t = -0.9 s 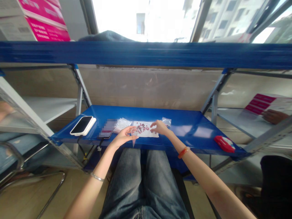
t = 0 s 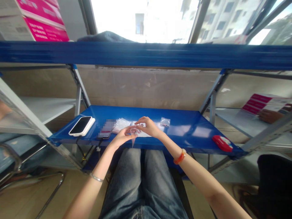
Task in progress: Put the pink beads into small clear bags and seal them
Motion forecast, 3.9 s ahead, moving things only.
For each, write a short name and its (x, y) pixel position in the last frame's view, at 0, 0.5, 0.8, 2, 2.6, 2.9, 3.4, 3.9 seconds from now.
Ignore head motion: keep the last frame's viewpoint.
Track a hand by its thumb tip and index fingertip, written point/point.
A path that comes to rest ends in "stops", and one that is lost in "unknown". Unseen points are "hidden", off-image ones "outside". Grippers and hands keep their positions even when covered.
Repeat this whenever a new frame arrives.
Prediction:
small clear zip bag: (134, 136) (133, 137) (134, 136) (137, 134) (138, 135) (140, 136) (141, 138) (148, 141)
left hand: (137, 136)/(136, 127) (130, 123)/(137, 125) (134, 125)/(138, 126) (135, 128)/(134, 128) (138, 130)/(137, 130) (138, 130)/(139, 130) (141, 132)/(141, 130) (148, 131)/(149, 131)
right hand: (135, 126)/(134, 125) (138, 131)/(137, 133) (140, 129)/(140, 131) (143, 129)/(143, 130) (141, 129)/(142, 131) (141, 130)/(140, 131) (142, 132)/(141, 133) (152, 139)/(149, 135)

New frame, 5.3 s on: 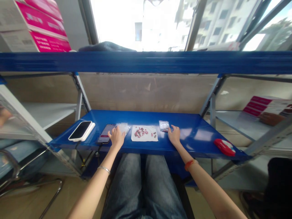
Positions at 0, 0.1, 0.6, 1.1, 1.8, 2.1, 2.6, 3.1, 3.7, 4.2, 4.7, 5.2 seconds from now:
small clear zip bag: (122, 128) (122, 128) (124, 127) (143, 147) (145, 158) (143, 162) (143, 164) (143, 164) (145, 170) (145, 169) (145, 168) (144, 164)
left hand: (123, 132)/(120, 126) (121, 130)/(121, 127) (122, 129)/(124, 126) (140, 150)/(144, 153) (141, 155)/(136, 161) (145, 159)/(143, 167) (146, 159)/(143, 169) (144, 157)/(145, 164) (145, 159)/(143, 167) (146, 160)/(142, 167) (145, 161)/(142, 167) (143, 159)/(140, 167)
right hand: (170, 128)/(170, 125) (171, 128)/(170, 125) (158, 134)/(156, 130) (142, 162)/(141, 155) (142, 161)/(143, 163) (142, 165)/(141, 167) (142, 167)/(139, 169) (145, 160)/(145, 164) (146, 161)/(148, 168) (147, 163)/(148, 169) (147, 164)/(148, 169) (147, 161)/(147, 160)

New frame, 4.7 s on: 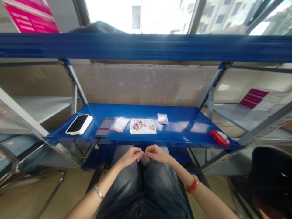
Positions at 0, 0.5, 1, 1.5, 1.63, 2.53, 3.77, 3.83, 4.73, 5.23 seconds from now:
small clear zip bag: (144, 159) (142, 155) (143, 153) (144, 152) (144, 151) (143, 138) (131, 131) (131, 131) (132, 133) (133, 133)
left hand: (144, 152)/(141, 158) (142, 150)/(139, 157) (143, 151)/(139, 157) (142, 155)/(144, 143) (144, 155)/(143, 143) (143, 127)/(146, 127) (133, 123)/(133, 119) (133, 123)/(133, 119) (135, 126)/(135, 121) (137, 127)/(136, 122)
right hand: (146, 155)/(147, 159) (145, 152)/(146, 151) (142, 156)/(141, 153) (142, 157)/(142, 149) (143, 155)/(142, 149) unknown

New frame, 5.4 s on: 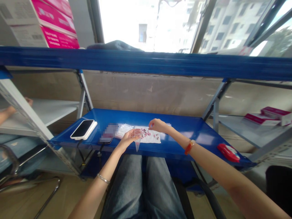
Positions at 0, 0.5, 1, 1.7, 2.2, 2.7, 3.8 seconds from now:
right hand: (149, 129)/(149, 128) (155, 138)/(156, 137) (143, 130)/(142, 130) (153, 135)/(154, 134) (156, 135)/(154, 135) (146, 128)/(144, 128) (142, 138)/(143, 139)

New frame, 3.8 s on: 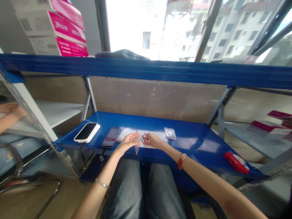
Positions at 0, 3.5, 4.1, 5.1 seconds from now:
small clear zip bag: (137, 145) (126, 139) (129, 140) (136, 142)
left hand: (141, 143)/(140, 134) (127, 135)/(126, 128) (132, 137)/(131, 129) (138, 145)/(139, 132)
right hand: (145, 143)/(145, 143) (135, 132)/(134, 132) (132, 127)/(130, 126) (160, 145)/(161, 145)

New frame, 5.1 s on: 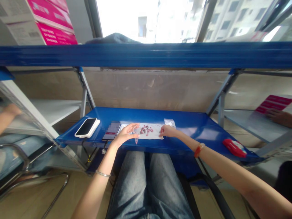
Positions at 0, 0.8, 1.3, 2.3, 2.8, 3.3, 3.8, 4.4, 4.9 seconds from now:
small clear zip bag: (136, 134) (138, 136) (134, 136) (139, 131) (139, 134) (142, 141) (158, 151) (173, 131) (171, 125)
left hand: (139, 136)/(139, 124) (140, 133)/(140, 125) (133, 124)/(138, 122) (138, 126)/(136, 127) (140, 127)/(140, 128) (144, 131)/(145, 134) (160, 142)/(163, 146) (174, 125)/(174, 125) (163, 123)/(164, 117)
right hand: (160, 136)/(161, 136) (140, 126)/(140, 126) (140, 128)/(140, 129) (145, 126)/(146, 128) (143, 128)/(144, 130) (143, 132)/(145, 135) (162, 144)/(168, 151) (176, 125)/(180, 129) (173, 122)/(173, 118)

